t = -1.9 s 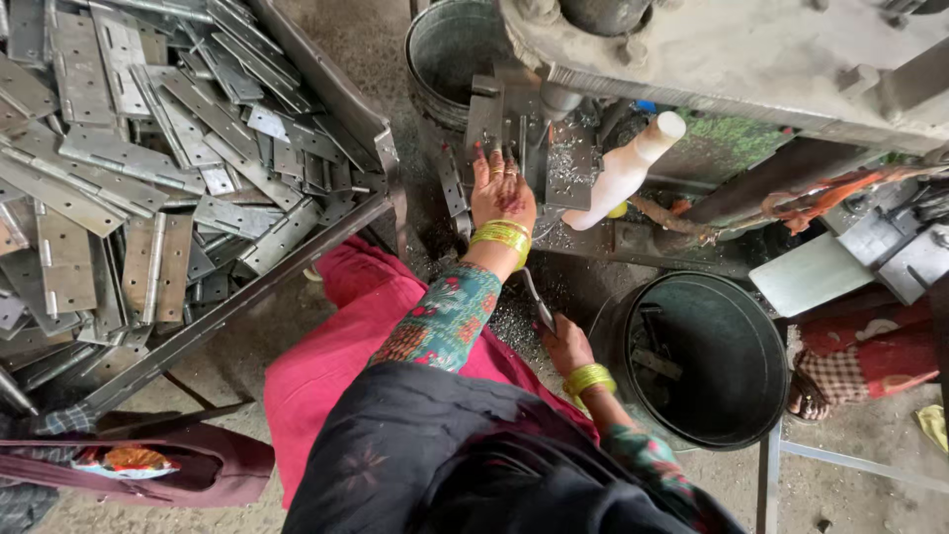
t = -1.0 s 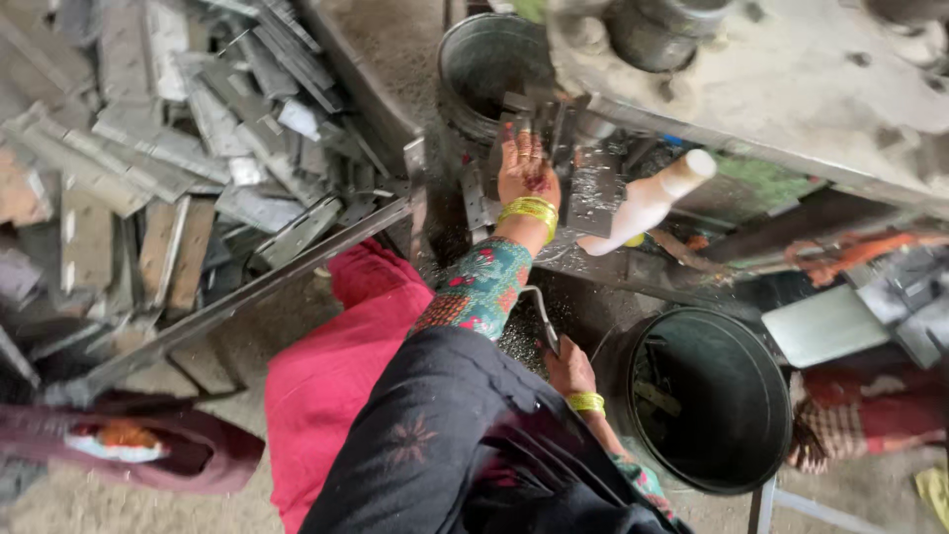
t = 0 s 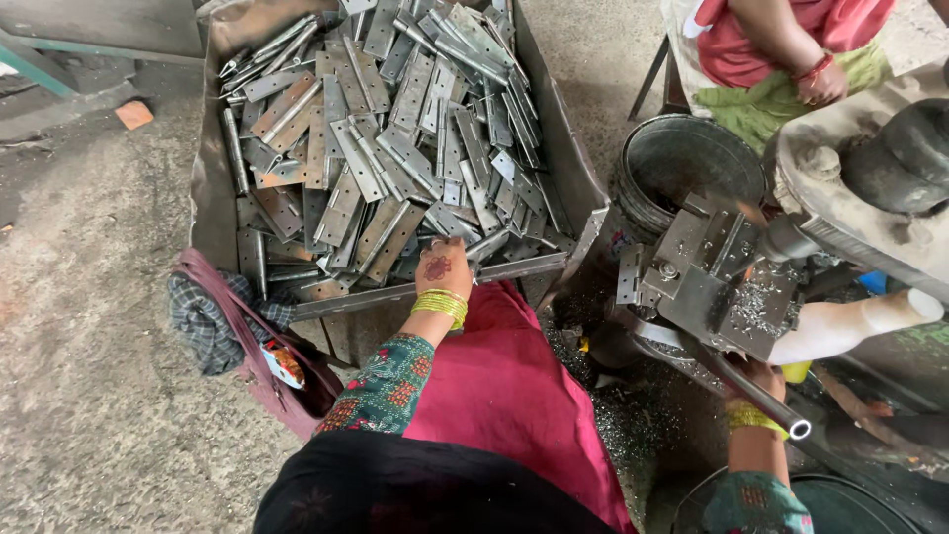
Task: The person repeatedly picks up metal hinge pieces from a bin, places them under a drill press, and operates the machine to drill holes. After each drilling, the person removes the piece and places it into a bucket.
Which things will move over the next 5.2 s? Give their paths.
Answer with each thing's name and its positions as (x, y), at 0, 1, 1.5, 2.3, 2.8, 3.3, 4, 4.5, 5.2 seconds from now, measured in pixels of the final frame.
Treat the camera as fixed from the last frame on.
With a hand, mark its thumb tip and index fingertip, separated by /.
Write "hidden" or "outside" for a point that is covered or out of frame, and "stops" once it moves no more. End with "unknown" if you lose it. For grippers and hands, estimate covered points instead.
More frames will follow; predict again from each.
bent metal drill press lever: (730, 375) (744, 366) (694, 373) (672, 378) (653, 397) (659, 401) (660, 387) (712, 409) (698, 400)
steel hinge: (449, 237) (630, 330) (697, 281) (711, 251) (710, 244) (728, 234) (722, 216) (719, 301) (695, 269)
left hand: (459, 260)/(455, 245) (601, 307)/(608, 301) (673, 318)/(675, 297) (696, 278)/(691, 258) (695, 281)/(692, 267) (691, 268)/(700, 248) (704, 253)/(706, 229) (679, 321)/(688, 305) (641, 301)/(634, 300)
right hand: (762, 337)/(757, 330) (643, 354)/(651, 325) (697, 402)/(711, 387) (672, 415)/(687, 423) (648, 421)/(661, 426) (641, 427)/(656, 435) (656, 422)/(663, 429) (731, 408)/(776, 393) (725, 394)/(735, 387)

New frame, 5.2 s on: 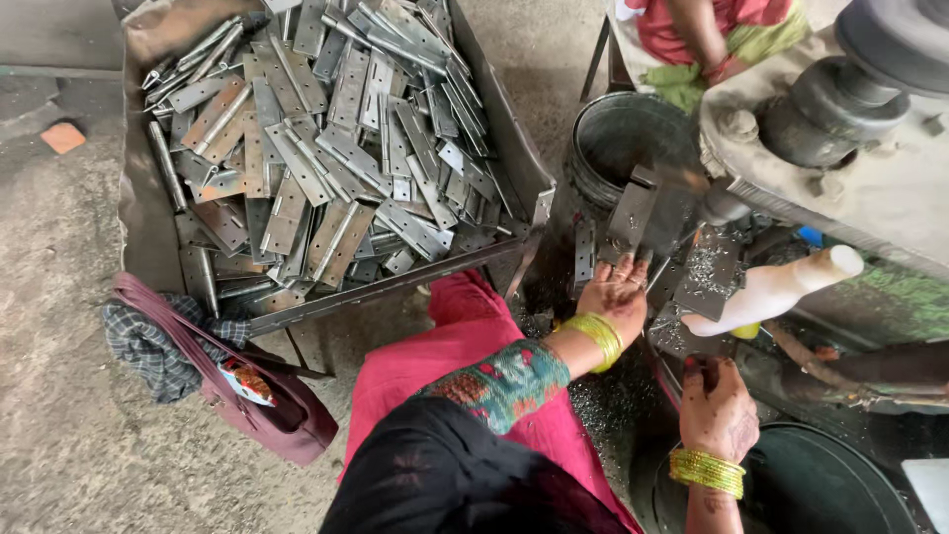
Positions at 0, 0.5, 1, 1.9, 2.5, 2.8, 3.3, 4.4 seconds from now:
bent metal drill press lever: (667, 383) (655, 356) (642, 362) (636, 365) (652, 370) (653, 366) (658, 369) (663, 357)
steel hinge: (655, 252) (660, 245) (661, 234) (669, 206) (677, 212) stops
steel hinge: hidden hidden hidden hidden hidden (403, 125) (404, 114) (627, 274)
left hand: (607, 287)/(600, 286) (647, 279)/(647, 262) (644, 274)/(638, 253) (652, 252)/(653, 228) (520, 257)/(522, 236) (437, 151)/(434, 137) (393, 103)/(404, 95) (605, 273)/(618, 244)
right hand: (693, 373)/(702, 365) (666, 385)/(688, 385) (642, 400)/(652, 406) (634, 400)/(647, 404) (678, 379)/(696, 363) (683, 370)/(697, 356) (687, 374)/(697, 369) (697, 364)/(704, 363)

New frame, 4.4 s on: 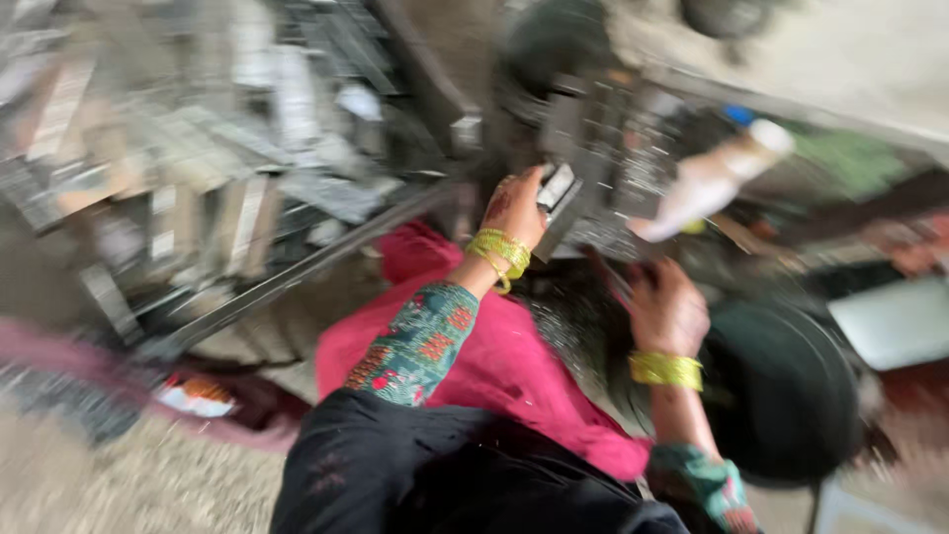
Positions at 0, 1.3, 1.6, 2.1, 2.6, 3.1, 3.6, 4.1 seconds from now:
bent metal drill press lever: (608, 276) (584, 309) (583, 305) (584, 305) (580, 317) (606, 276) (607, 288) (591, 283)
steel hinge: (558, 200) (581, 154) (587, 131) (586, 117) (585, 123) (593, 195) (582, 182) (582, 151)
left hand: (537, 205)/(543, 170) (579, 197)/(576, 180) (588, 176)/(587, 153) (582, 141)/(575, 112) (583, 155)/(583, 132) (571, 221)/(586, 204) (581, 203)/(577, 210) (575, 182)/(578, 157)
right hand: (640, 275)/(647, 271) (580, 338)/(594, 342) (586, 333)/(597, 334) (581, 323)/(599, 329) (575, 342)/(588, 348) (630, 277)/(656, 261) (627, 290)/(637, 275) (606, 307)/(617, 299)

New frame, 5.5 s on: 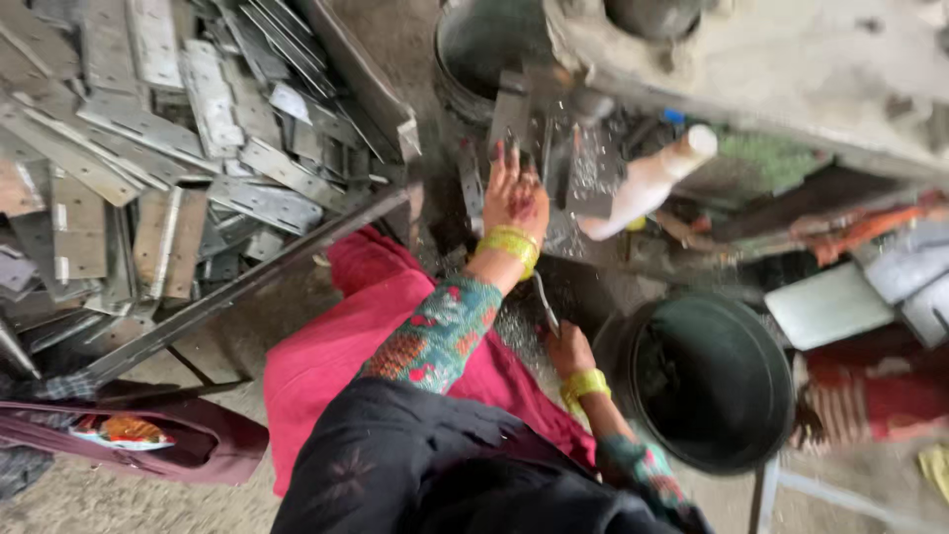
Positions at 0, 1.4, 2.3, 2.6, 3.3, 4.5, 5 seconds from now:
bent metal drill press lever: (547, 307) (542, 306) (546, 284) (570, 276) hidden (548, 296) (544, 307)
steel hinge: (537, 151) (529, 111) (546, 119) (546, 119) (546, 119) hidden hidden
steel hinge: hidden hidden (284, 186) (438, 232) (528, 234) (533, 162) (530, 150)
left hand: (532, 191)/(525, 180) (529, 168)/(524, 146) (269, 174)/(260, 158) (425, 237)/(437, 214) (510, 213)/(511, 205) (535, 186)/(527, 165) (536, 189)/(534, 173)
right hand: (554, 331)/(558, 333) (544, 334)/(558, 333) (569, 270)/(591, 251) (484, 302)/(507, 248) (574, 256)/(595, 212) (551, 323)/(568, 322) (548, 327)/(559, 323)

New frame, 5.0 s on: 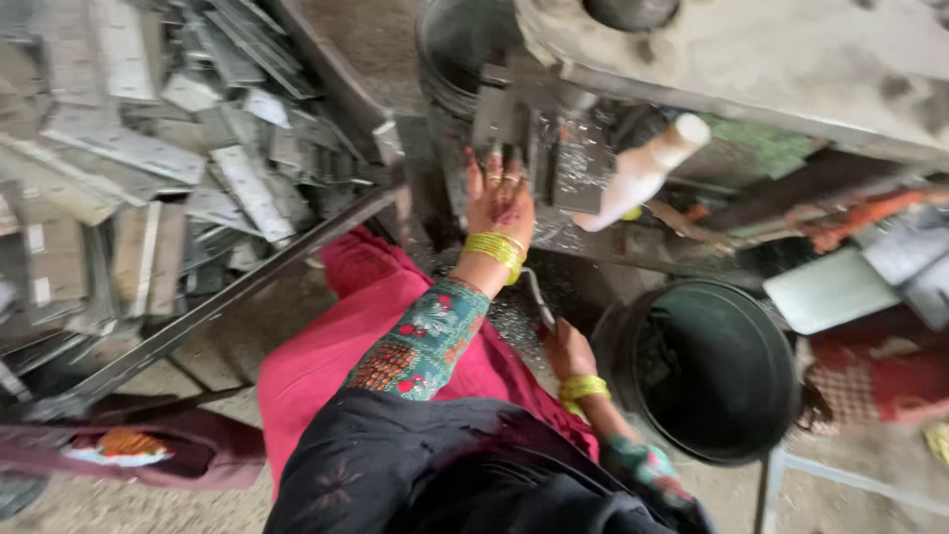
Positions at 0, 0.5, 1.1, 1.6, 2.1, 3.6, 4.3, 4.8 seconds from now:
bent metal drill press lever: (540, 303) (543, 290) (544, 284) (545, 277) (561, 282) (549, 283) (540, 300) (552, 286)
steel hinge: (519, 145) (525, 122) (524, 108) (520, 154) (552, 146) (532, 118) (527, 100) (525, 110)
left hand: (527, 185)/(524, 168) (527, 168)/(527, 150) (524, 153)/(519, 132) (517, 196)/(511, 169) (565, 169)/(565, 159) (521, 174)/(518, 157) (523, 153)/(517, 125) (299, 154)/(280, 136)
right hand: (545, 322)/(556, 318) (551, 319)/(559, 317) (555, 324)/(565, 321) (570, 294)/(589, 269) (579, 276)/(590, 256) (550, 319)/(565, 316) (532, 329)/(550, 331) (575, 275)/(593, 263)

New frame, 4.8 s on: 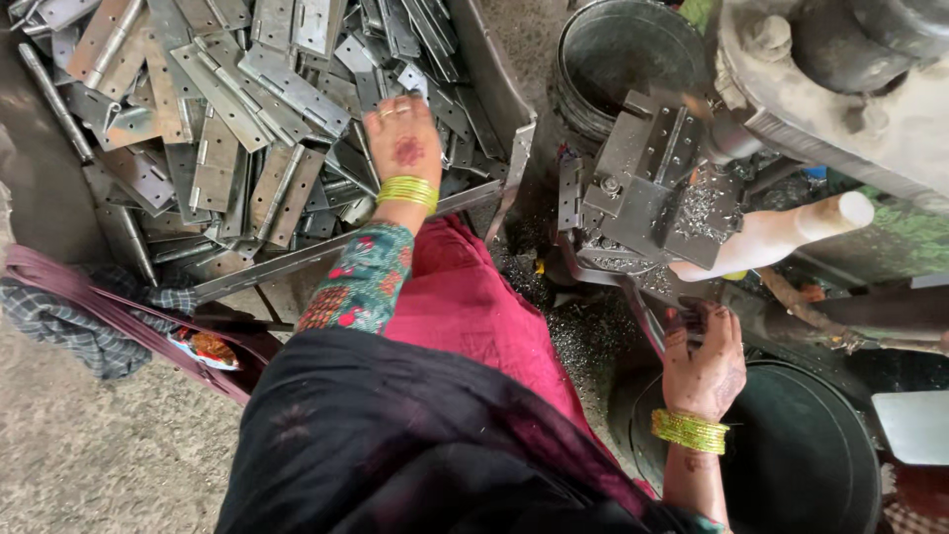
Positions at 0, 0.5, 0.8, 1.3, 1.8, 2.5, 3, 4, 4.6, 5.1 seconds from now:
bent metal drill press lever: (647, 320) (635, 310) (635, 308) (639, 306) (637, 311) (610, 329) (609, 328) (619, 323) (648, 319) (637, 299)
steel hinge: hidden (386, 126) (403, 120) (644, 207) (643, 199) (652, 173) (656, 154) (662, 140) (692, 175) (644, 180)
left hand: (428, 124)/(416, 104) (413, 137)/(395, 134) (394, 111)/(372, 102) (624, 234)/(632, 225) (631, 233)/(632, 224) (637, 207)/(635, 199) (640, 198)/(642, 173) (643, 182)/(645, 159) (687, 204)/(699, 194) (622, 216)/(622, 185)
right hand: (673, 316)/(694, 310) (651, 322)/(671, 308) (651, 329)/(662, 311) (646, 325)/(669, 307) (629, 333)/(657, 318) (611, 350)/(619, 355) (602, 351)/(617, 356) (611, 355)/(631, 356) (647, 321)/(667, 310) (637, 328)/(656, 318)

